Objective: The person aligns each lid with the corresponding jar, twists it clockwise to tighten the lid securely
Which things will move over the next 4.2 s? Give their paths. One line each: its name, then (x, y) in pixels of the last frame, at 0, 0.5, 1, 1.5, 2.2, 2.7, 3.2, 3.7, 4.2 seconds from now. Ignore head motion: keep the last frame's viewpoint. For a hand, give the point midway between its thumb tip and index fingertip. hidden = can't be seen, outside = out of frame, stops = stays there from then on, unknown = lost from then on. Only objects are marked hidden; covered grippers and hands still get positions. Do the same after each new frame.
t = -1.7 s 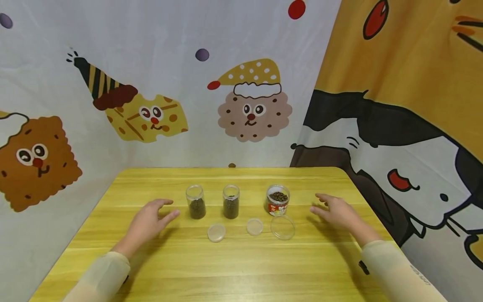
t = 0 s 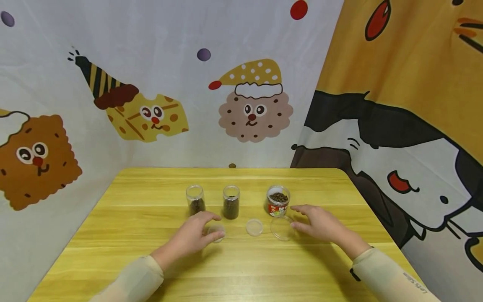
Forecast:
wide clear jar with red label: (278, 201) (278, 201) (278, 201) (278, 201) (280, 198) (280, 196) (280, 196) (283, 181) (264, 158)
large clear plastic lid: (282, 229) (282, 229) (282, 229) (282, 229) (282, 229) (283, 228) (284, 229) (288, 225) (297, 200)
left hand: (223, 228) (253, 228) (273, 212) (274, 200) (282, 198) (283, 196) (282, 197) (286, 182) (268, 156)
right hand: (293, 217) (288, 222) (283, 226) (276, 232) (278, 234) (279, 233) (284, 235) (289, 224) (294, 198)

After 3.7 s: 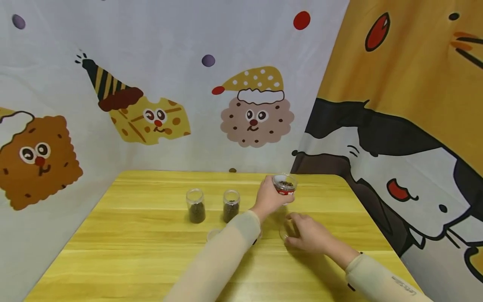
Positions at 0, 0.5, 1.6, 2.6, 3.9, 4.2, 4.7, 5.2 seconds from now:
wide clear jar with red label: (284, 186) (265, 162) (219, 173) (227, 176) (232, 178) (234, 179) (235, 179) (232, 184)
large clear plastic lid: (288, 231) (297, 206) (253, 162) (238, 168) (243, 171) (244, 170) (246, 171) (245, 179)
left hand: (287, 187) (270, 161) (222, 173) (232, 177) (238, 177) (239, 178) (239, 180) (237, 184)
right hand: (289, 229) (294, 203) (252, 159) (235, 167) (236, 173) (237, 173) (239, 173) (238, 177)

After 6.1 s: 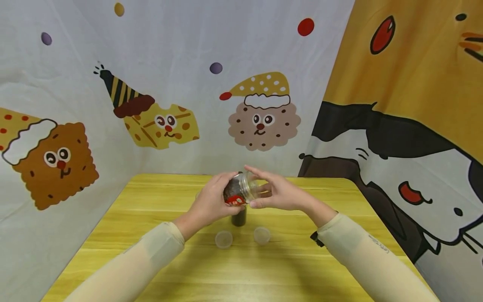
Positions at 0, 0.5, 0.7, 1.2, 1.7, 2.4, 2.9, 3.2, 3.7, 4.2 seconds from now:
wide clear jar with red label: (236, 190) (235, 196) (236, 196) (238, 196) (237, 195) (237, 197) (238, 197) (240, 196) stops
large clear plastic lid: (251, 186) (251, 193) (251, 191) (251, 192) (252, 192) (254, 194) (255, 193) (255, 193) stops
left hand: (242, 191) (242, 197) (242, 197) (243, 197) (244, 196) (243, 199) (245, 198) (246, 197) stops
right hand: (248, 185) (248, 193) (248, 192) (249, 191) (250, 190) (252, 196) (253, 195) (254, 195) (254, 194) (250, 198)

